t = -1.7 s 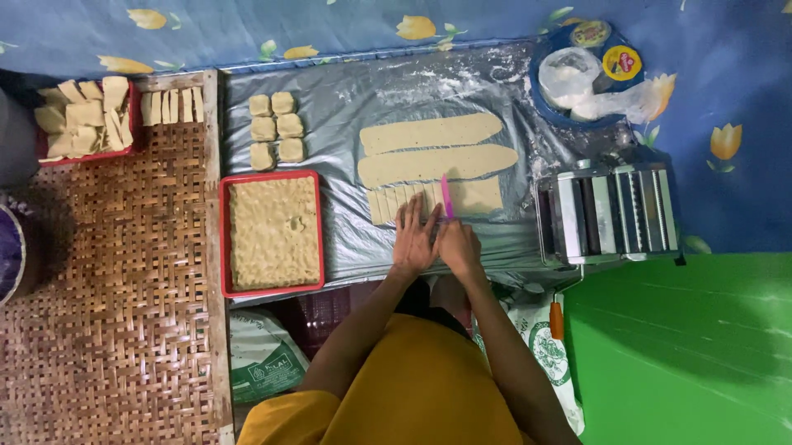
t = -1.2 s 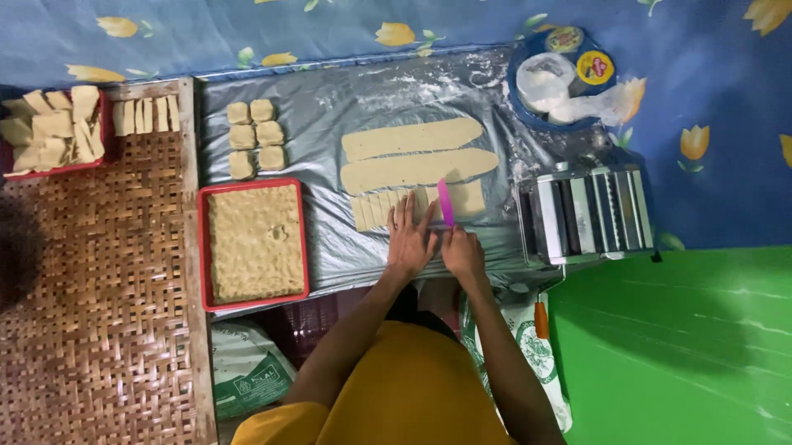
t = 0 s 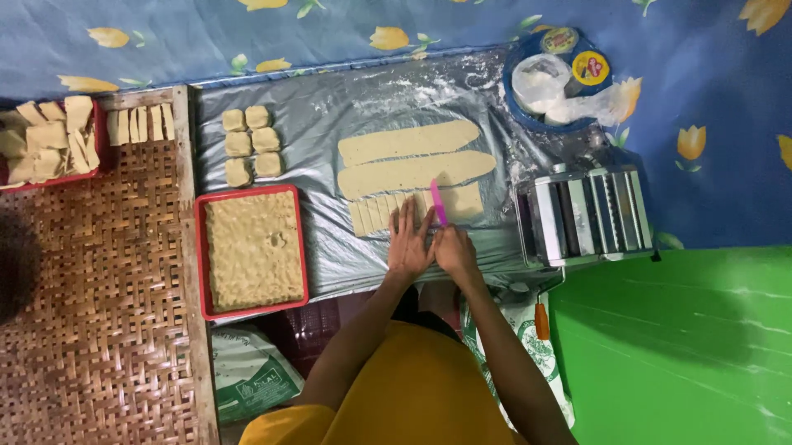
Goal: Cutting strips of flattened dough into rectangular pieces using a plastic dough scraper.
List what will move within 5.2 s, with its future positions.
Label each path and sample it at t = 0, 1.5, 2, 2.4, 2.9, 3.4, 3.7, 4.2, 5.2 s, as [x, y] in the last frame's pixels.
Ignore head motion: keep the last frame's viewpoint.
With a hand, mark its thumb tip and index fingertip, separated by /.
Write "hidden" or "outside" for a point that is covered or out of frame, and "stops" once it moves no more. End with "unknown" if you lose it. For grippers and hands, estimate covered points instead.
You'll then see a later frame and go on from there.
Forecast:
pink plastic dough scraper: [438, 206] [451, 206] [453, 207] [452, 204] [450, 203] [451, 202] [449, 202] [459, 231] [460, 205]
right hand: [437, 236]/[440, 242] [455, 234]/[458, 241] [456, 230]/[459, 239] [457, 229]/[460, 236] [454, 231]/[459, 235] [445, 234]/[457, 240] [443, 230]/[451, 239] [464, 259]/[467, 267] [463, 228]/[466, 239]

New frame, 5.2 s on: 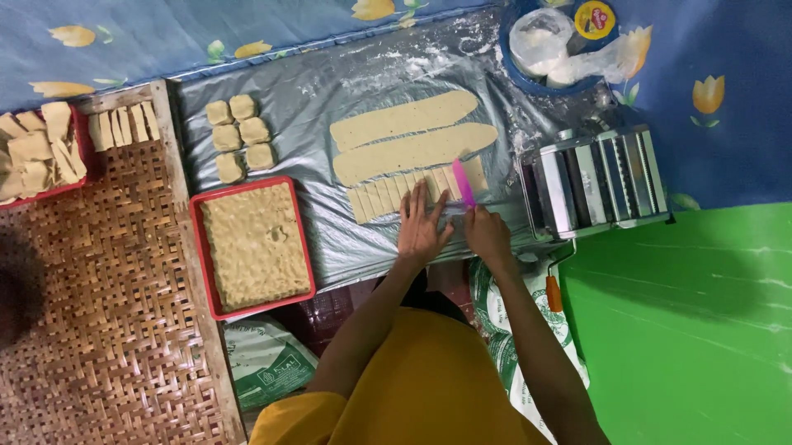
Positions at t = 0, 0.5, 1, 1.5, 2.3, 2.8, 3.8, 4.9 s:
pink plastic dough scraper: [464, 185] [462, 183] [461, 183] [464, 188] [473, 210] [475, 185] stops
right hand: [469, 209]/[473, 220] [468, 204]/[471, 213] [464, 207]/[469, 214] [470, 213]/[471, 223] [481, 233]/[483, 242] [479, 208]/[483, 217] stops

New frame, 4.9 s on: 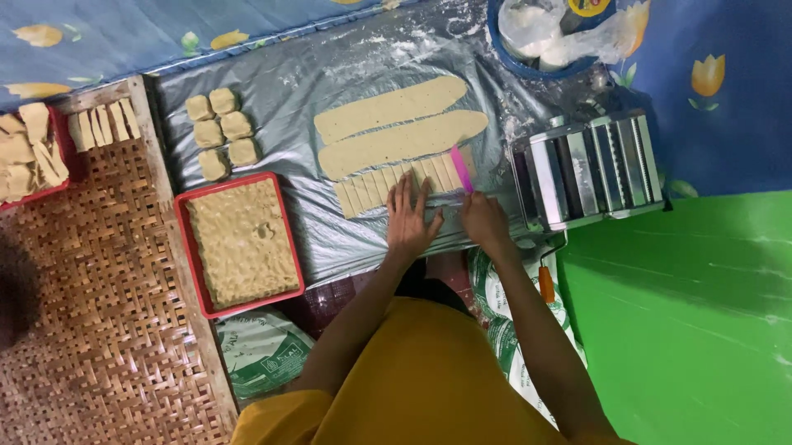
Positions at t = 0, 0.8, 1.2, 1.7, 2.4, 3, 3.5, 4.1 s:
pink plastic dough scraper: [462, 172] [459, 169] [473, 204] [473, 171] [477, 166] [479, 166] [476, 165] [481, 175]
right hand: [465, 196]/[469, 207] [463, 191]/[468, 204] [480, 228]/[485, 240] [479, 194]/[479, 211] [482, 191]/[487, 202] [482, 190]/[490, 202] [475, 190]/[481, 202] [481, 197]/[485, 218]

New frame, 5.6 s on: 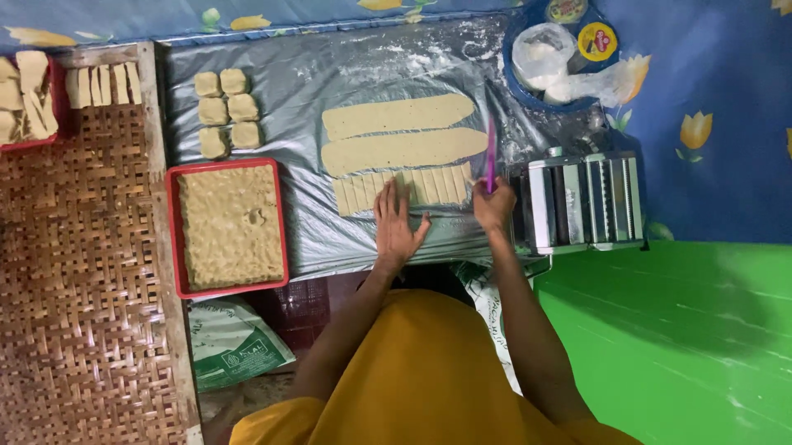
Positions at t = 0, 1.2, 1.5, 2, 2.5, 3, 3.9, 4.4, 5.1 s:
pink plastic dough scraper: [490, 161] [407, 214] [377, 223] [273, 201] [262, 200] [241, 208] [259, 177] [247, 198] [458, 210]
small dough offcut: [476, 184] [391, 240] [370, 246] [273, 240] [253, 225] [232, 233] [246, 223] [229, 228] [232, 216]
left hand: [428, 214]/[408, 186] [395, 245]/[396, 229] [369, 249]/[365, 241] [260, 244]/[258, 234] [246, 232]/[244, 225] [235, 231]/[233, 226] [256, 238]/[245, 217] [241, 228]/[241, 227] [246, 212]/[226, 194]
right hand: [476, 182]/[478, 183] [397, 247]/[397, 236] [375, 252]/[374, 244] [272, 239]/[276, 232] [252, 225]/[255, 218] [238, 237]/[238, 228] [254, 221]/[249, 216] [232, 231]/[237, 227] [453, 240]/[456, 235]

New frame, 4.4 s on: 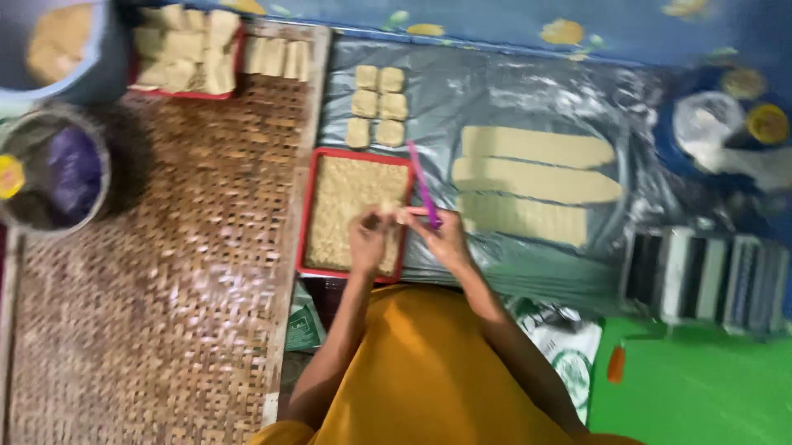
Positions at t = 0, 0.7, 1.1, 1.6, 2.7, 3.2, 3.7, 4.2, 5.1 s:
pink plastic dough scraper: [423, 189] [603, 244] [576, 245] [573, 246] [546, 229] [539, 229] [537, 228] [540, 228] [548, 218]
left hand: [394, 213]/[392, 212] [406, 200]/[397, 180] [563, 259]/[569, 237] [552, 232]/[560, 232] [540, 231]/[549, 230] [544, 234]/[535, 238] [541, 236]/[536, 241] [538, 232]/[524, 234] [542, 222]/[546, 220]
right hand: [402, 217]/[405, 213] [593, 273]/[592, 268] [584, 260]/[584, 253] [585, 265]/[591, 248] [594, 240]/[594, 226] [578, 239]/[574, 235] [582, 238]/[577, 235] [587, 236]/[585, 234] [591, 249]/[599, 240]

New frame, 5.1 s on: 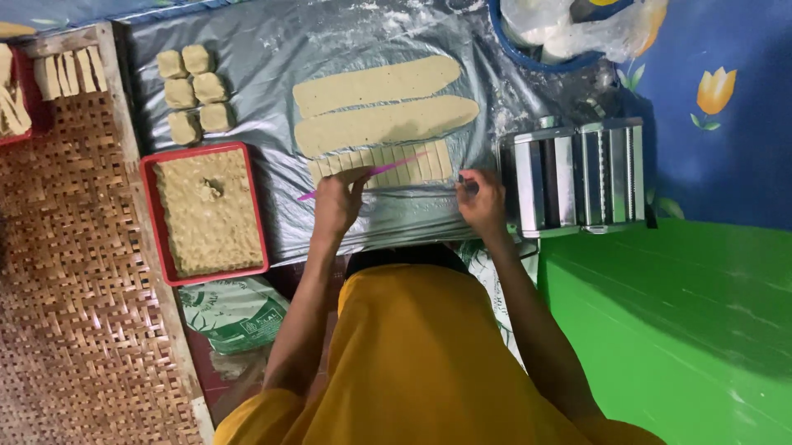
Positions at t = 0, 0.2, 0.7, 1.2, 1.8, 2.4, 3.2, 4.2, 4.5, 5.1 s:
pink plastic dough scraper: [375, 171] [372, 177] [353, 195] [310, 207] [261, 218] [256, 220] [212, 207] [347, 197] [419, 194] [427, 200]
left hand: [368, 176]/[375, 173] [359, 188]/[364, 180] [340, 213]/[342, 205] [296, 227]/[297, 217] [247, 240]/[247, 231] [241, 244]/[244, 235] [210, 237]/[205, 225] [352, 224]/[363, 214] [386, 216]/[394, 203] [396, 210]/[402, 201]
right hand: [456, 185]/[460, 174] [451, 184]/[454, 179] [434, 187]/[434, 184] [421, 194]/[422, 191] [435, 200]/[439, 197] [431, 180]/[434, 180] [277, 224]/[275, 217] [344, 219]/[343, 214] [418, 226]/[426, 217] [430, 229]/[435, 220]

